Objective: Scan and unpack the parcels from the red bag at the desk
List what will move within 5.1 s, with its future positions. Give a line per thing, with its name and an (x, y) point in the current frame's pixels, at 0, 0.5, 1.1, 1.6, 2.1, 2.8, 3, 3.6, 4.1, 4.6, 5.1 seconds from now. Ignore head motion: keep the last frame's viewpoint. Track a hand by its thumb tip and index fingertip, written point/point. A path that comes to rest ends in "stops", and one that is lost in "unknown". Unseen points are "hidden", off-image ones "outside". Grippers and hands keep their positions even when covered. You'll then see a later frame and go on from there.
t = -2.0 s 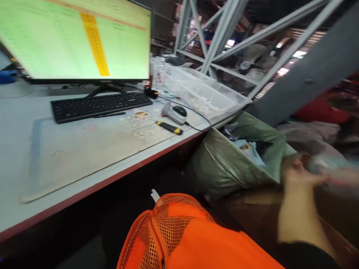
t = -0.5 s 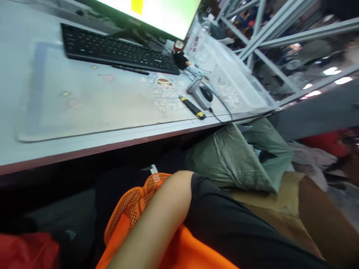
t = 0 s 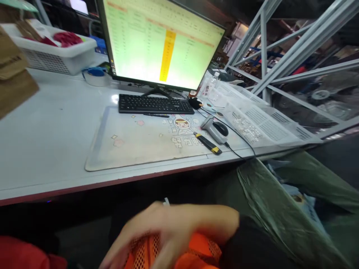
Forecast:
small cardboard box with blue-printed tape: hidden (140, 144) (172, 132) (168, 135) (155, 134) (153, 134) (154, 133) (158, 139) (158, 141) (160, 143) (147, 136)
grey barcode scanner: (213, 129) (214, 128) (239, 140) (231, 154) (227, 124) (268, 150) stops
black and yellow utility knife: (208, 143) (208, 143) (208, 143) (208, 143) (208, 143) (208, 143) (208, 143) (204, 139) (197, 147) (198, 153) (188, 143)
right hand: outside/(114, 255) (211, 131)/(213, 126) (215, 142)/(215, 138) (208, 153)/(204, 148) (204, 125)/(207, 124) (177, 112)/(178, 108) (179, 115)/(180, 109) (200, 134)/(194, 129) (185, 137)/(176, 131) (190, 150)/(181, 143) (175, 139)/(170, 127)

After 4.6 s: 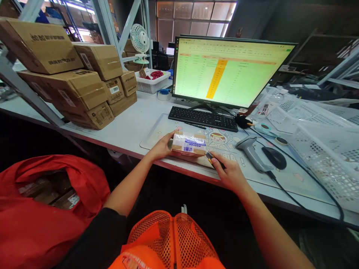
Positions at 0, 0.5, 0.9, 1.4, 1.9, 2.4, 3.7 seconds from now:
small cardboard box with blue-printed tape: (188, 145) (179, 135) (178, 134) (170, 133) (184, 147) (186, 146) (192, 149)
black and yellow utility knife: (217, 162) (210, 151) (190, 136) (209, 142) (193, 135) (235, 154) hidden
left hand: (182, 154)/(179, 130) (181, 141)/(182, 123) (177, 141)/(177, 123) (173, 140)/(163, 119) (175, 152)/(175, 130) (175, 152)/(175, 132) (190, 165)/(192, 153)
right hand: (213, 159)/(207, 151) (201, 145)/(201, 135) (191, 139)/(189, 127) (203, 144)/(198, 131) (190, 136)/(184, 130) (228, 152)/(227, 152) (194, 134)/(195, 140)

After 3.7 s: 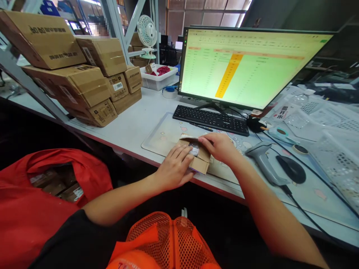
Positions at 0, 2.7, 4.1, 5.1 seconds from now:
round pink and white jar: hidden (193, 169) (187, 195) (190, 146)
clear bubble wrap pouch: hidden (198, 168) (226, 211) hidden
left hand: (193, 171)/(195, 158) (194, 169)/(186, 158) (185, 202)/(189, 184) (192, 151)/(185, 142)
right hand: (199, 138)/(200, 143) (205, 182)/(211, 159) (252, 221)/(235, 217) outside

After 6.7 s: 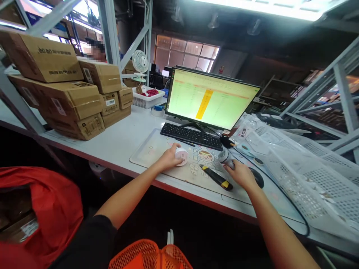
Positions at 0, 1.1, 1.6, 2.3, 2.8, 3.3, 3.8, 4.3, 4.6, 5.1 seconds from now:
grey barcode scanner: (227, 159) (238, 173) stops
round pink and white jar: (181, 156) (198, 146) (189, 145) (202, 147) (202, 150) (203, 148) (202, 147) (189, 147) stops
left hand: (182, 161)/(181, 148) (197, 143)/(204, 141) (183, 125)/(187, 133) (198, 144)/(196, 143) (199, 144)/(198, 143) (202, 149)/(199, 145) (197, 138)/(195, 140) (186, 132)/(195, 135) (187, 132)/(196, 135) (186, 131)/(197, 139)
right hand: (225, 166)/(229, 166) (197, 145)/(194, 142) (191, 154)/(192, 138) (209, 144)/(196, 139) (209, 142)/(194, 141) (210, 142)/(197, 141) (210, 142)/(196, 140) (187, 155)/(192, 137) (188, 155)/(193, 136) (187, 156)/(189, 139)

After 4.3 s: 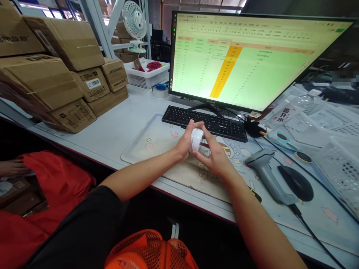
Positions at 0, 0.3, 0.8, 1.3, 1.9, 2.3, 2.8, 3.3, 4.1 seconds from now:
round pink and white jar: (196, 140) (197, 141) (196, 143) (212, 154) (203, 156) (198, 154) (205, 146) stops
left hand: (191, 120)/(205, 123) (193, 119)/(207, 123) (191, 118)/(208, 128) (226, 170)/(234, 147) (204, 160)/(210, 151) (195, 162)/(206, 149) (211, 147)/(212, 140) (211, 149)/(211, 142) (211, 150)/(212, 143)
right hand: (194, 151)/(200, 126) (194, 152)/(202, 126) (193, 154)/(196, 130) (213, 136)/(198, 132) (294, 179)/(299, 170) (289, 178)/(290, 168) stops

